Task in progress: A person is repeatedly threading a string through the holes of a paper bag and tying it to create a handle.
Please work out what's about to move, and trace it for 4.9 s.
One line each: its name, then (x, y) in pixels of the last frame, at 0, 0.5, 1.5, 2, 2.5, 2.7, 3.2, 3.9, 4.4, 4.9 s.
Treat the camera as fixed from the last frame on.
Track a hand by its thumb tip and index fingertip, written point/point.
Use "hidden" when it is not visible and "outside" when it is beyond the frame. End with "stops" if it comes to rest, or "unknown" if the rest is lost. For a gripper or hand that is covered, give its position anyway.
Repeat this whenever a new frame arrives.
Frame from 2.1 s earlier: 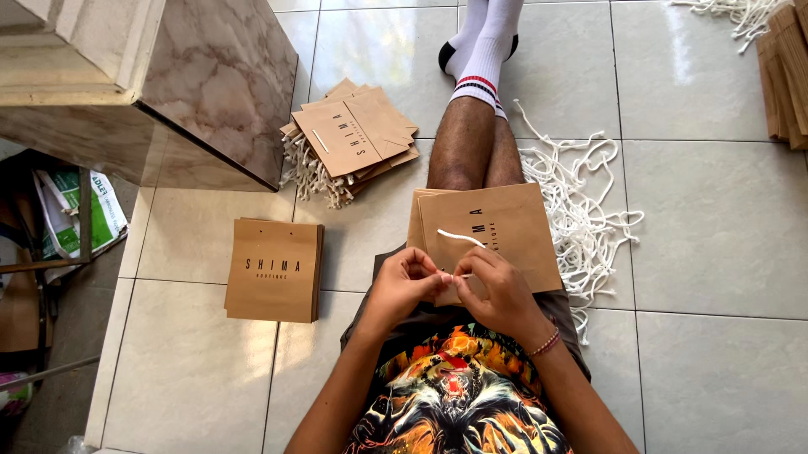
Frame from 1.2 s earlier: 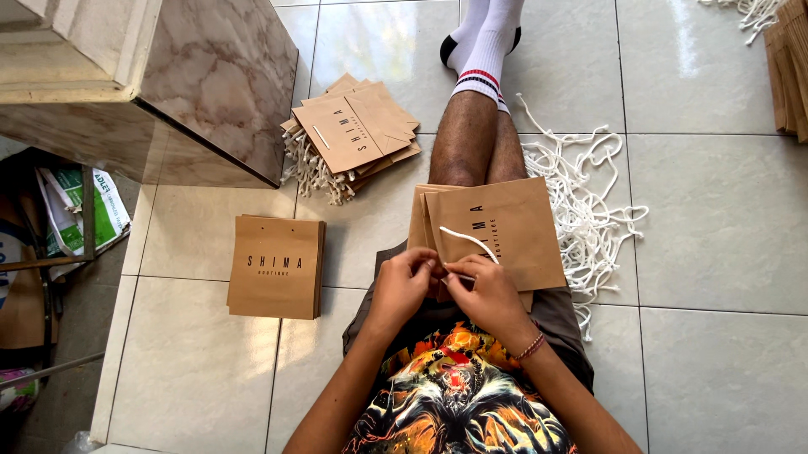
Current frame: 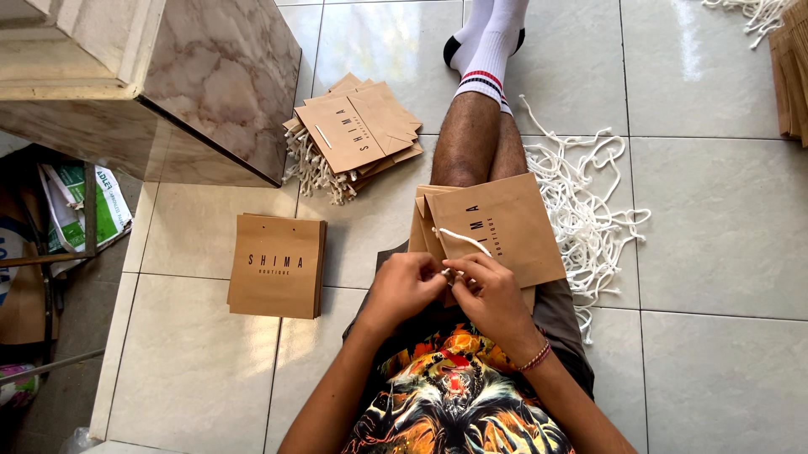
brown paper bag: (496, 235) (496, 230) (495, 233) (496, 232) (498, 233) (493, 234) (491, 234) (482, 240) (477, 252) (488, 260)
white string: (470, 242) (456, 250) (460, 247) (461, 255) (464, 257) (464, 258) (439, 247) (397, 214) (408, 230) (413, 235)
white string: hidden hidden hidden hidden hidden hidden hidden hidden (573, 242) (479, 261)
left hand: (443, 278)/(440, 277) (438, 261)/(453, 260) (458, 257)/(458, 258) (464, 260)/(463, 262) (468, 272)/(466, 266) (469, 272)/(467, 262) (459, 254)/(441, 255) (398, 225)/(412, 221) (428, 264)/(412, 238) (487, 281)/(484, 250)
right hand: (458, 278)/(445, 264) (448, 287)/(449, 234) (464, 263)/(454, 250) (463, 259)/(465, 261) (473, 261)/(470, 259) (477, 260)/(472, 259) (488, 254)/(477, 250) (551, 239)/(545, 232) (569, 244)/(571, 240) (485, 268)/(486, 262)

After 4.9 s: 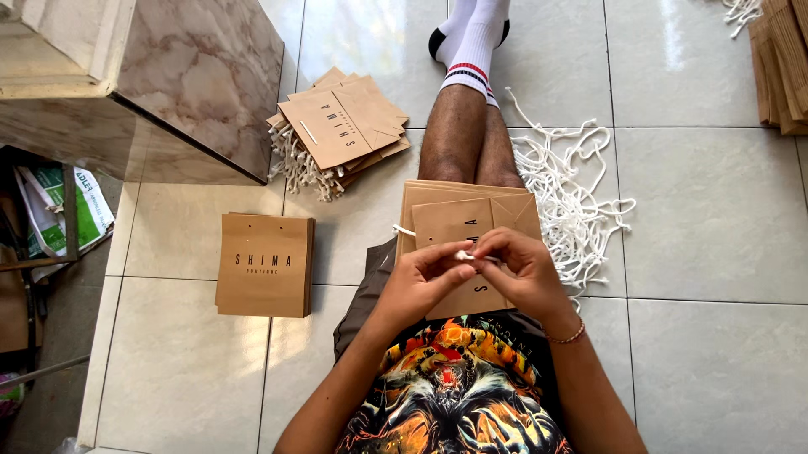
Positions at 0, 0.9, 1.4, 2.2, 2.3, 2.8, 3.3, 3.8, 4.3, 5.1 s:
white string: (468, 256) (520, 258) (515, 260) (516, 260) (518, 259) (441, 244) (449, 238) (450, 235) (451, 239) (425, 253)
left hand: (477, 276)/(474, 245) (440, 266)/(431, 250) (425, 257)/(421, 237) (429, 248)/(427, 245) (428, 251)/(428, 252) (429, 248)/(436, 238) (443, 242)/(439, 236) (447, 245)/(449, 245) (456, 252)/(455, 244) (430, 263)/(413, 233)
right hand: (475, 262)/(476, 257) (445, 260)/(445, 263) (436, 241)/(439, 238) (439, 255)/(428, 241) (441, 255)/(433, 236) (439, 261)/(437, 218) (451, 249)/(442, 245) (452, 242)/(453, 244) (466, 241)/(461, 240) (436, 255)/(431, 251)

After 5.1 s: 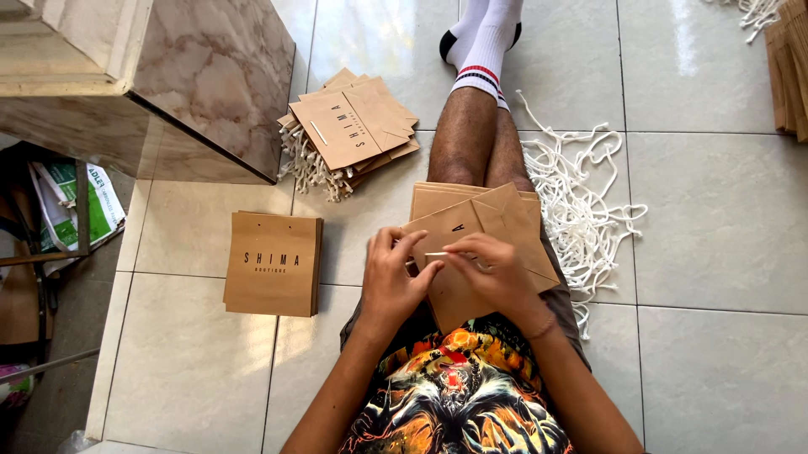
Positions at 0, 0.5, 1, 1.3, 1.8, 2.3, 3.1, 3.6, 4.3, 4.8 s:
brown paper bag: (481, 255) (488, 239) (492, 236) (492, 236) (492, 236) (494, 234) (497, 234) (501, 225) stops
white string: (436, 255) (483, 230) (479, 247) (463, 236) (465, 230) (465, 231) (468, 235) (476, 229) (457, 253) (456, 250)
left hand: (440, 265)/(424, 235) (431, 233)/(413, 209) (455, 257)/(458, 248) (455, 261)/(458, 253) (446, 266)/(435, 240) (435, 260)/(432, 253) (444, 264)/(446, 258) (445, 271)/(440, 274) (453, 264)/(462, 249) (447, 254)/(445, 245)
right hand: (447, 257)/(442, 253) (515, 239)/(513, 223) (471, 260)/(466, 240) (457, 270)/(457, 261) (456, 267)/(453, 266) (454, 261)/(458, 260) (455, 269)/(446, 261) (457, 270)/(455, 251) (462, 278)/(453, 238) (475, 259)/(464, 260)

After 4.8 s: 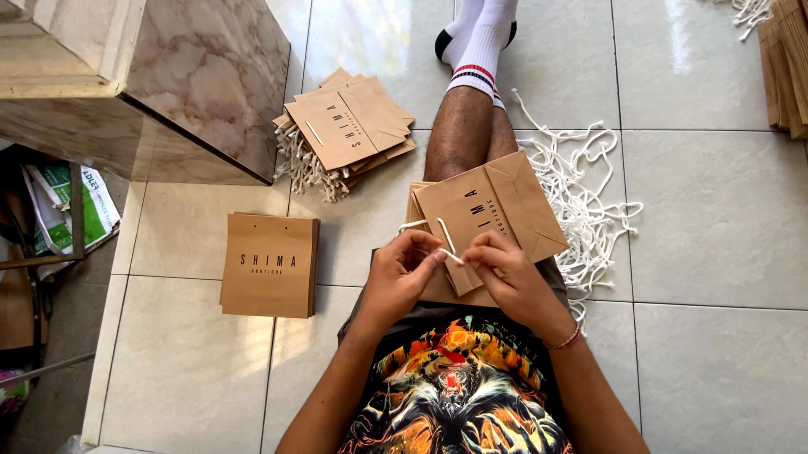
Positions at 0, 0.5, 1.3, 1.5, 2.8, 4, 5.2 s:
brown paper bag: (490, 222) (491, 223) (488, 224) (488, 225) (498, 259) (497, 253) (354, 123)
white string: (451, 251) (457, 253) (466, 253) (468, 253) (439, 283) (454, 303) (327, 138)
left hand: (442, 255)/(440, 246) (460, 259)/(458, 264) (472, 263)/(470, 257) (469, 265)/(467, 258) (444, 246)/(442, 244) (431, 272)/(431, 269) (428, 249)/(406, 219)
right hand: (469, 260)/(458, 261) (461, 255)/(460, 261) (482, 253)/(476, 257) (486, 255)/(480, 258) (451, 289)/(453, 273) (470, 326)/(473, 327) (560, 244)/(575, 237)

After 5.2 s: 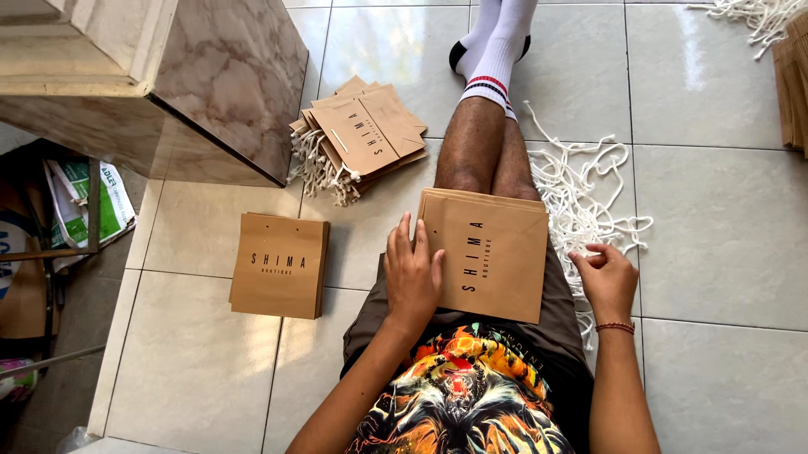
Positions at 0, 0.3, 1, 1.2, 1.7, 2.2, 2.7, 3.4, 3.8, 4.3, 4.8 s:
brown paper bag: (484, 256) (495, 263) (504, 264) (504, 264) (504, 264) (505, 263) (508, 262) (510, 261) (512, 261) (503, 263) (502, 261)
white string: (577, 250) (567, 252) (515, 272) (512, 272) (542, 272) (533, 268) (535, 270) (537, 276) (422, 236) (467, 256) (467, 245)
left hand: (439, 253)/(419, 223) (452, 258)/(434, 237) (480, 268)/(480, 254) (472, 272)/(469, 256) (453, 262)/(438, 256) (444, 254)/(439, 238) (441, 244)/(441, 238) (447, 258)/(449, 254) (390, 228)/(395, 226) (462, 262)/(459, 248) (471, 254)/(467, 254)
right hand: (571, 255)/(586, 247) (580, 235)/(581, 222) (477, 278)/(480, 259) (470, 275)/(474, 268) (461, 267)/(459, 266) (462, 252)/(465, 249) (451, 261)/(452, 252) (459, 268)/(451, 252) (461, 268)/(455, 252) (470, 259)/(467, 244) (467, 259)/(465, 247)

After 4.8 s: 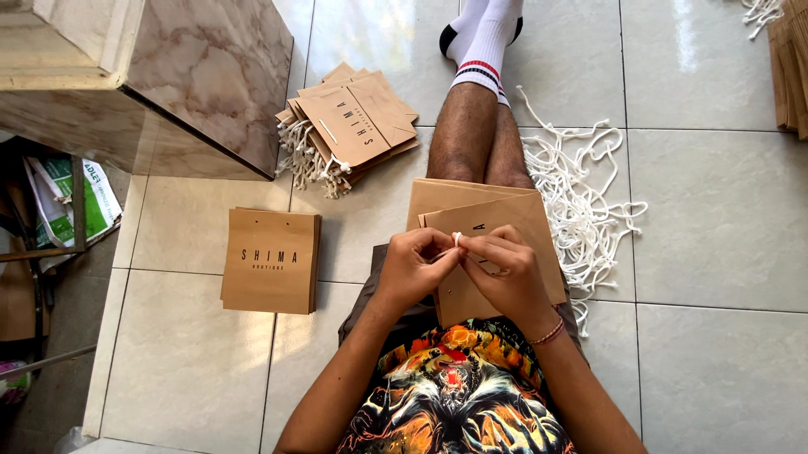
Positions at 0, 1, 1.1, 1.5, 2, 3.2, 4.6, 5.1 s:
brown paper bag: (492, 255) (486, 252) (483, 250) (480, 251) (483, 240) (485, 237) (490, 232) (492, 228)
white string: (457, 238) (467, 243) (468, 245) (434, 253) (477, 229) (458, 230) stops
left hand: (461, 248)/(457, 247) (470, 252)/(471, 249) (468, 252)/(469, 246) (440, 259)/(439, 229) (430, 237)/(408, 209) (424, 260)/(419, 250) (438, 267)/(428, 267) (440, 271)/(437, 270)
right hand: (457, 253)/(455, 241) (477, 245)/(474, 245) (479, 245)/(476, 248) (447, 259)/(445, 256) (498, 253)/(502, 225) (449, 263)/(449, 263) (453, 271)/(443, 261) (450, 276)/(445, 244)

